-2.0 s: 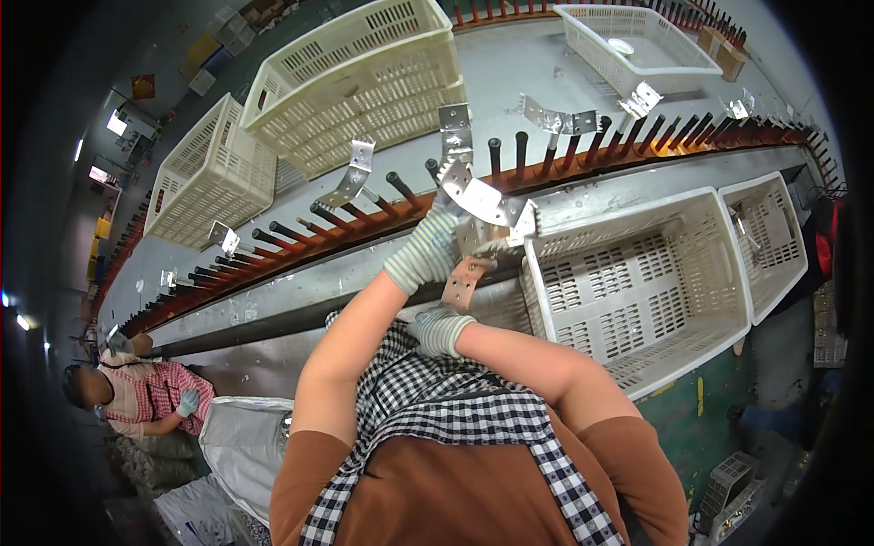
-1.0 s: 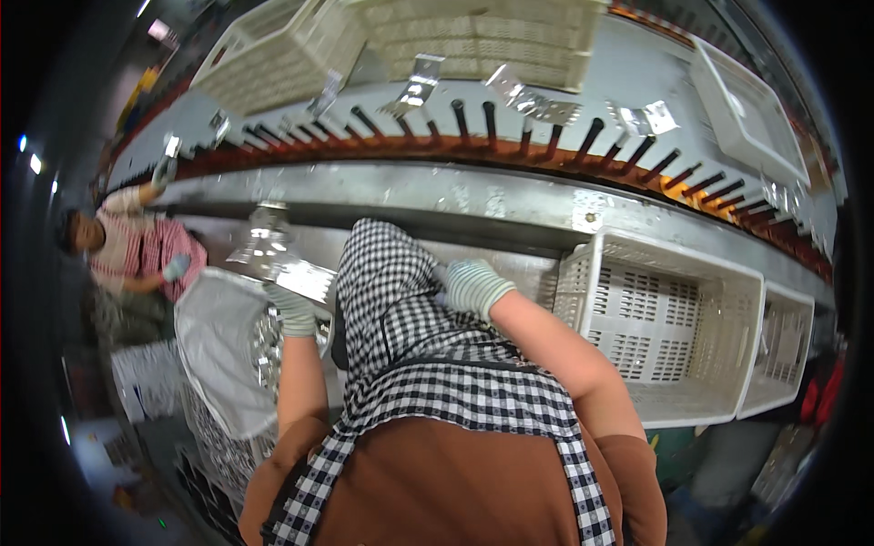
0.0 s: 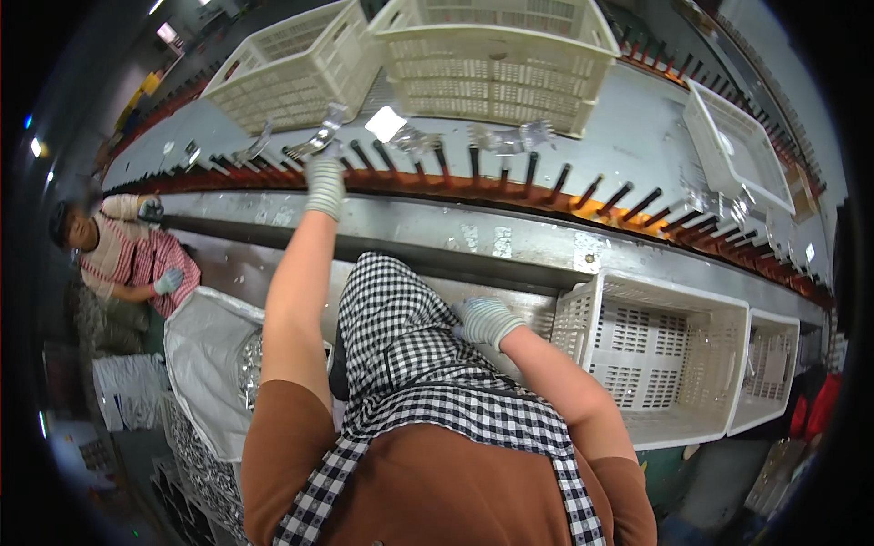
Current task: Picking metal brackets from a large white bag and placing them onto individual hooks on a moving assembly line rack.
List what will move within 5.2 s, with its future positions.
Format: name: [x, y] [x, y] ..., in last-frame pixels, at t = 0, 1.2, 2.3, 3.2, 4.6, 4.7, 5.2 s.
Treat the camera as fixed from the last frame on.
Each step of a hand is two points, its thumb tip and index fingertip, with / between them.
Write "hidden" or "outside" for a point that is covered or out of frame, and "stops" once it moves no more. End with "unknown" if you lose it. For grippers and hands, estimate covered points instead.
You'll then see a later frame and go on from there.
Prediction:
bunch of metal brackets: [318, 139] [481, 193] [465, 157] [274, 353] hidden hidden hidden
bunch of metal brackets: hidden hidden hidden hidden [426, 187] [428, 205] [527, 236]
left hand: [339, 142]/[335, 143] [483, 205]/[487, 166] [484, 185]/[499, 144] [263, 334]/[270, 331] [471, 174]/[465, 158] [475, 187]/[481, 175] [566, 243]/[575, 212]
right hand: [457, 330]/[461, 313] [452, 330]/[454, 316] [445, 331]/[445, 314] [444, 341]/[447, 324] [448, 336]/[449, 320] [449, 333]/[448, 319] [451, 335]/[443, 314]

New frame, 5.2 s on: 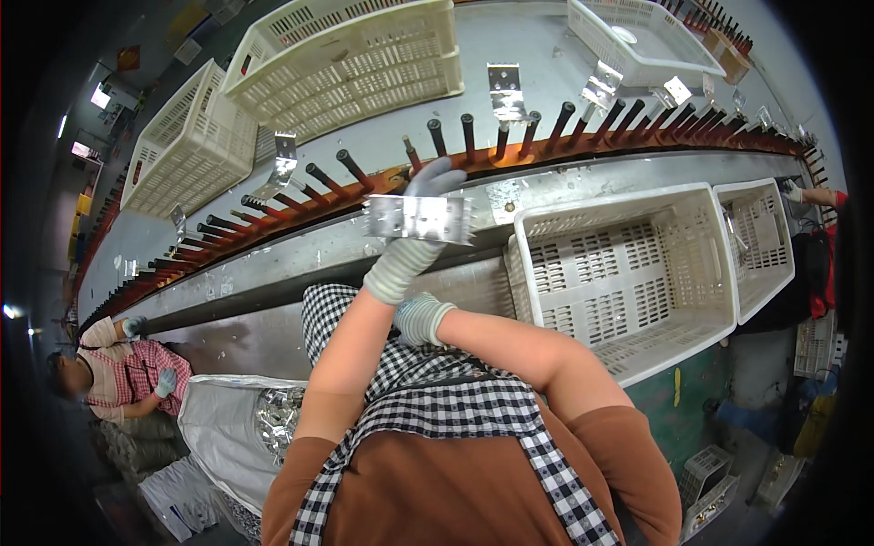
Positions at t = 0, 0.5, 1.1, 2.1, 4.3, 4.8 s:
bunch of metal brackets: [418, 218] [442, 149] [480, 196] [433, 120] hidden hidden
bunch of metal brackets: hidden hidden hidden hidden [292, 167] [444, 136]
left hand: [462, 207]/[457, 173] [455, 165]/[452, 155] [490, 194]/[493, 151] [438, 165]/[449, 145] [328, 142]/[312, 126] [457, 153]/[456, 135]

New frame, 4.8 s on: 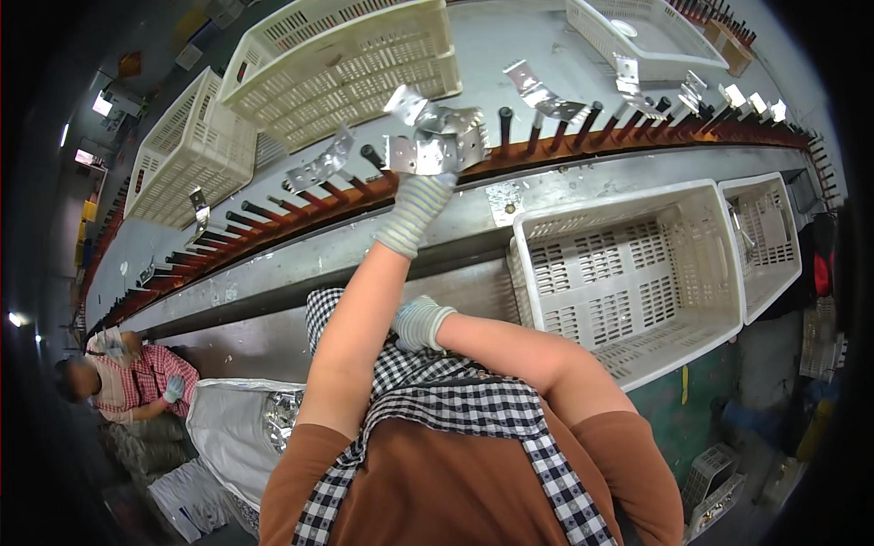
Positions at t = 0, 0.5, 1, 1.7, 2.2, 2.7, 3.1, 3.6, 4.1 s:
bunch of metal brackets: [434, 141] [437, 177] [507, 173] [387, 151] [237, 336] hidden hidden hidden hidden
bunch of metal brackets: hidden hidden hidden hidden hidden hidden hidden [342, 140] [325, 171]
left hand: [449, 157]/[447, 138] [453, 186]/[452, 158] [515, 184]/[523, 171] [429, 173]/[416, 149] [233, 323]/[233, 312] [246, 380]/[253, 372] [302, 249]/[300, 227] [369, 145]/[368, 144] [364, 150]/[361, 139]
right hand: [404, 342]/[388, 320] [402, 341]/[392, 328] [393, 336]/[375, 326] [403, 344]/[391, 325] [403, 343]/[400, 326] stops

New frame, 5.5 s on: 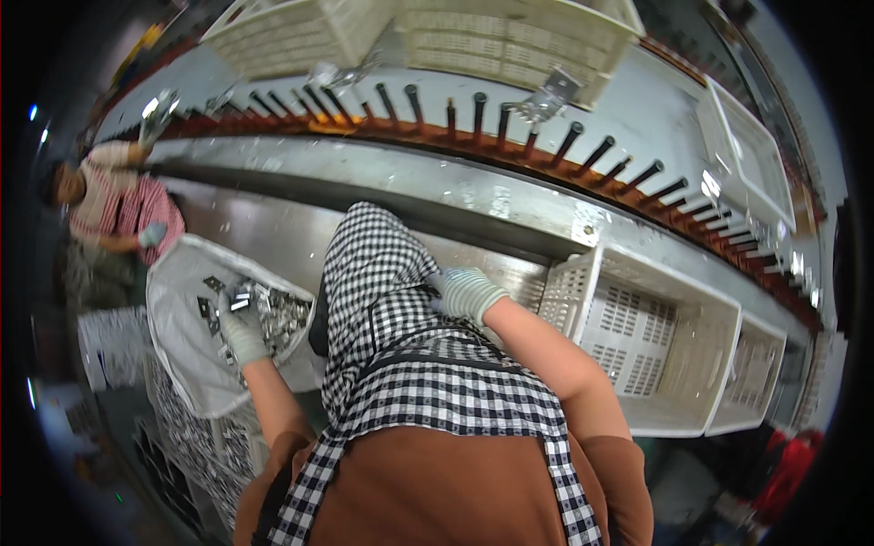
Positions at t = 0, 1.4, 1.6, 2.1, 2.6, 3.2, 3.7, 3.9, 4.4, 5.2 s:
bunch of metal brackets: hidden hidden hidden hidden hidden [413, 72] [394, 70] [475, 126] [471, 105] [509, 127]
left hand: [222, 287]/[231, 281] [363, 206]/[379, 201] [362, 206]/[378, 201] [501, 293]/[501, 274] [473, 295]/[482, 279] [432, 105]/[421, 91] [428, 85]/[433, 71] [484, 124]/[500, 115] [510, 103]/[522, 61] [527, 149]/[530, 133]
right hand: [432, 302]/[439, 285] [433, 301]/[435, 280] [432, 300]/[435, 280] [435, 291]/[431, 286] [443, 293]/[441, 283] [443, 288]/[448, 271] [443, 289]/[442, 276] [445, 288]/[444, 276] [440, 290]/[439, 276] [434, 294]/[434, 277]

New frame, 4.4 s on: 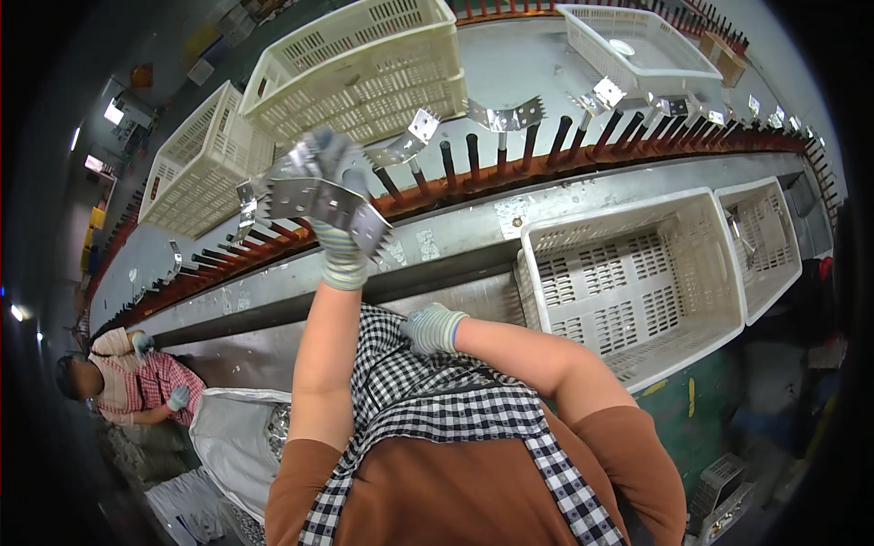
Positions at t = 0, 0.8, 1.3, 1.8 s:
bunch of metal brackets: [322, 202] [396, 180] [381, 194] [476, 177]
left hand: [354, 177]/[333, 143] [421, 188]/[416, 173] [408, 211]/[393, 180] [491, 211]/[484, 200]

